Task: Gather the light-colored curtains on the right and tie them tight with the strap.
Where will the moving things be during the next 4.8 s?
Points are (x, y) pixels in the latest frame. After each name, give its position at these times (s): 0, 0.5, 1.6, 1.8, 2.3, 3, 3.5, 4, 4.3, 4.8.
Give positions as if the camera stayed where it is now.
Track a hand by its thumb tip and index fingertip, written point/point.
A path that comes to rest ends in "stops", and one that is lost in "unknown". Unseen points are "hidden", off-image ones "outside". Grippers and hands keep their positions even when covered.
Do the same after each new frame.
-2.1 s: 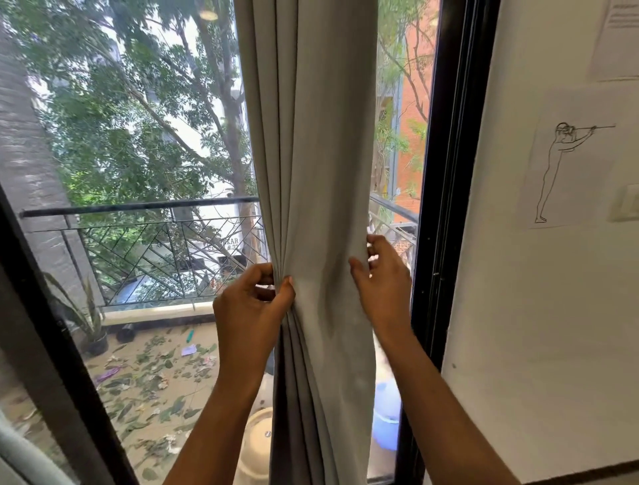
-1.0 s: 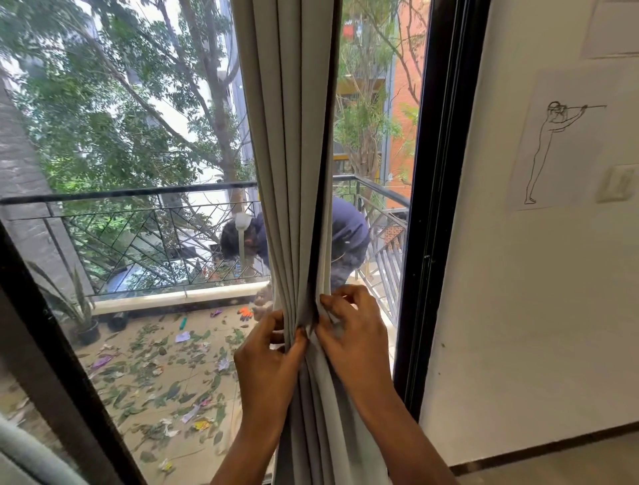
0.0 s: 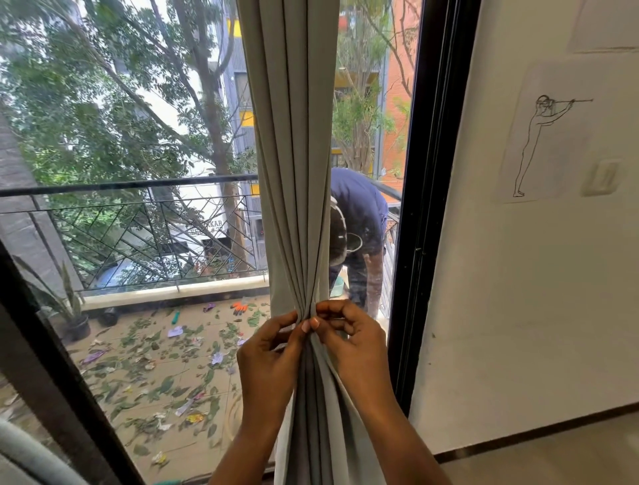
light grey pleated curtain: (306, 312) (323, 305) (312, 296) (310, 306) (315, 317) (326, 319) (334, 309) (323, 318) (315, 321) (320, 320)
left hand: (306, 324)/(301, 311) (312, 338)/(326, 314) (268, 279)/(263, 277) (274, 304)/(266, 304) (308, 327)/(308, 315) (307, 311)/(320, 316) (311, 283)/(309, 271) (296, 327)/(292, 323) (313, 329)/(305, 321) (316, 329)/(317, 326)
right hand: (311, 320)/(314, 306) (326, 312)/(339, 304) (335, 304)/(343, 298) (332, 308)/(341, 301) (319, 326)/(324, 317) (318, 334)/(333, 313) (348, 326)/(357, 310) (341, 325)/(350, 307) (319, 331)/(330, 313) (324, 333)/(328, 317)

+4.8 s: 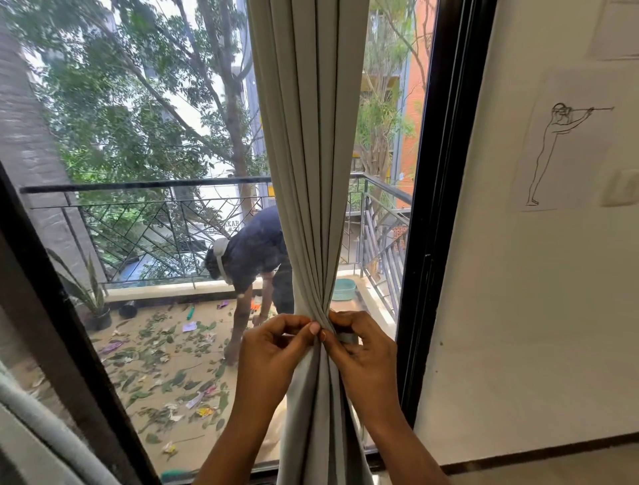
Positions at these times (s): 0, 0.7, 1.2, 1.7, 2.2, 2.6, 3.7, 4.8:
light grey pleated curtain: (319, 318) (315, 318) (347, 306) (337, 319) (320, 316) (308, 309) (316, 310) (313, 293)
left hand: (316, 327)/(316, 324) (266, 296)/(281, 298) (307, 306)/(306, 302) (328, 321)/(313, 332) (309, 327)/(308, 326) (295, 328)/(296, 324) (309, 320)/(311, 318) (309, 303)/(305, 305)
right hand: (322, 331)/(327, 316) (321, 336)/(328, 320) (382, 304)/(386, 294) (350, 331)/(360, 315) (315, 328)/(326, 315) (303, 317)/(319, 314) (313, 321)/(321, 314) (332, 310)/(324, 287)

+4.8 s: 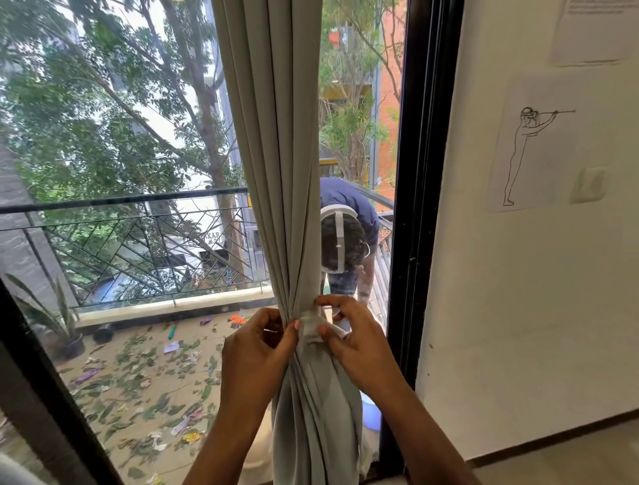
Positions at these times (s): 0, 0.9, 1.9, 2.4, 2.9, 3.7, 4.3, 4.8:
light grey pleated curtain: (302, 310) (307, 310) (301, 316) (298, 314) (293, 300) (284, 310) (290, 309) (298, 312)
grey fabric curtain strap: (312, 325) (318, 325) (310, 329) (298, 367) (308, 311) (282, 307) (296, 288) (300, 299)
left hand: (297, 322)/(293, 324) (308, 329)/(306, 330) (294, 320)/(298, 303) (297, 312)/(293, 303) (293, 323)/(288, 302) (301, 331)/(272, 310) (290, 333)/(271, 299) (296, 343)/(282, 308)
right hand: (322, 326)/(312, 303) (331, 308)/(315, 299) (301, 337)/(309, 319) (274, 374)/(292, 362) (302, 310)/(307, 300) (276, 300)/(293, 297) (311, 277)/(318, 275) (312, 281)/(305, 267)

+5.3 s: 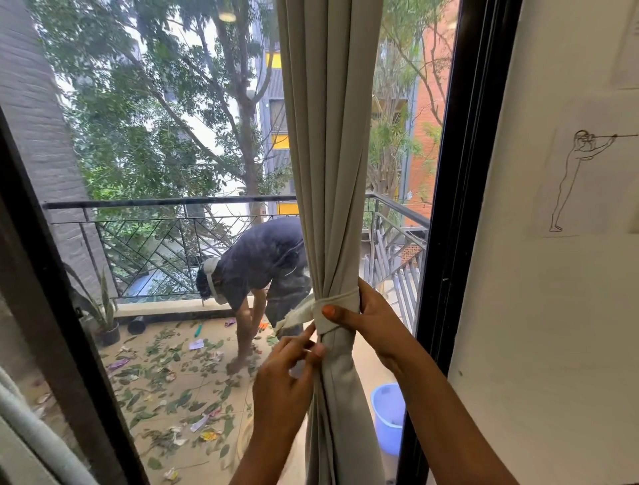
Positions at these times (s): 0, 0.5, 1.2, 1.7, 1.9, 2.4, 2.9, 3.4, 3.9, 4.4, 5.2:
light grey pleated curtain: (336, 325) (348, 324) (331, 328) (327, 328) (325, 330) (322, 327) (323, 318) (319, 313) (329, 317) (341, 316) (331, 319)
left hand: (318, 342)/(317, 324) (297, 315)/(284, 293) (321, 314)/(327, 290) (330, 294)/(324, 288) (326, 295)/(325, 288) (322, 293)/(328, 289) (317, 289)/(322, 272) (312, 311)/(324, 297) (316, 310)/(324, 299) (327, 303)/(328, 298) (326, 295)/(324, 299)
right hand: (321, 309)/(329, 282) (335, 309)/(352, 283) (348, 304)/(342, 297) (346, 317)/(343, 315) (337, 309)/(336, 305) (330, 306)/(332, 304) (327, 297)/(336, 295) (325, 311)/(331, 304) (319, 299)/(325, 282) (341, 283)/(341, 279) (337, 298)/(336, 288)

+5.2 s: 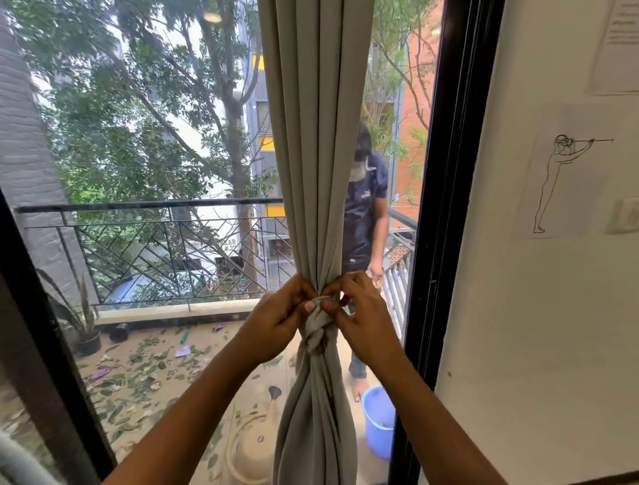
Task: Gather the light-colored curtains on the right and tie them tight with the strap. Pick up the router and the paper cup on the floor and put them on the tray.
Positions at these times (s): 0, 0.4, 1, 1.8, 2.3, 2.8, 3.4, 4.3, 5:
light grey pleated curtain: (319, 325) (314, 324) (318, 317) (325, 312) (331, 311) (337, 310) (330, 307) (318, 311) outside
grey fabric curtain strap: (318, 318) (317, 314) (320, 306) (324, 331) (331, 331) (334, 320) (334, 320) (334, 320) hidden
left hand: (314, 301)/(312, 305) (311, 307)/(311, 307) (306, 305)/(304, 307) (336, 282)/(312, 264) (327, 277)/(315, 272) (338, 270)/(325, 256) (332, 270)/(318, 262) outside outside
right hand: (326, 303)/(324, 294) (306, 334)/(320, 335) (310, 329)/(317, 327) (322, 343)/(330, 342) (332, 342)/(344, 365) (367, 282)/(369, 281) (343, 244)/(332, 239) (360, 477)/(364, 446) outside

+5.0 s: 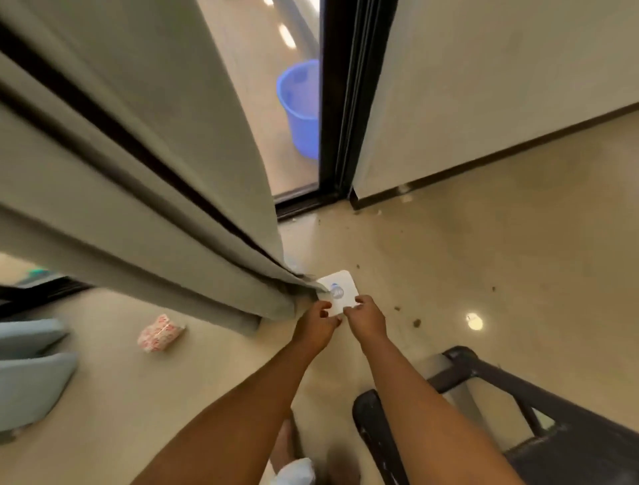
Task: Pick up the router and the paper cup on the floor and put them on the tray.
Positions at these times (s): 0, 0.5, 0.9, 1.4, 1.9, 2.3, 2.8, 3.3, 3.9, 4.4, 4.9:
white square Jio router: (337, 292) (336, 294) (334, 306) (298, 362) (62, 433) (49, 394) (106, 384) outside outside outside outside
red floral paper cup: (160, 334) (160, 334) (160, 334) (160, 334) (160, 334) (160, 334) (161, 340) (47, 384) hidden outside outside
left hand: (343, 317)/(335, 308) (326, 302)/(317, 297) (320, 302)/(317, 302) (283, 353)/(275, 354) (29, 441)/(56, 429) (20, 403)/(32, 398) (89, 392)/(97, 390) outside outside outside outside
right hand: (347, 308)/(354, 298) (351, 301)/(362, 288) (345, 299)/(352, 298) (311, 355)/(324, 347) (68, 410)/(85, 401) (116, 345)/(118, 326) (158, 353)/(145, 328) (7, 430)/(56, 349) unknown

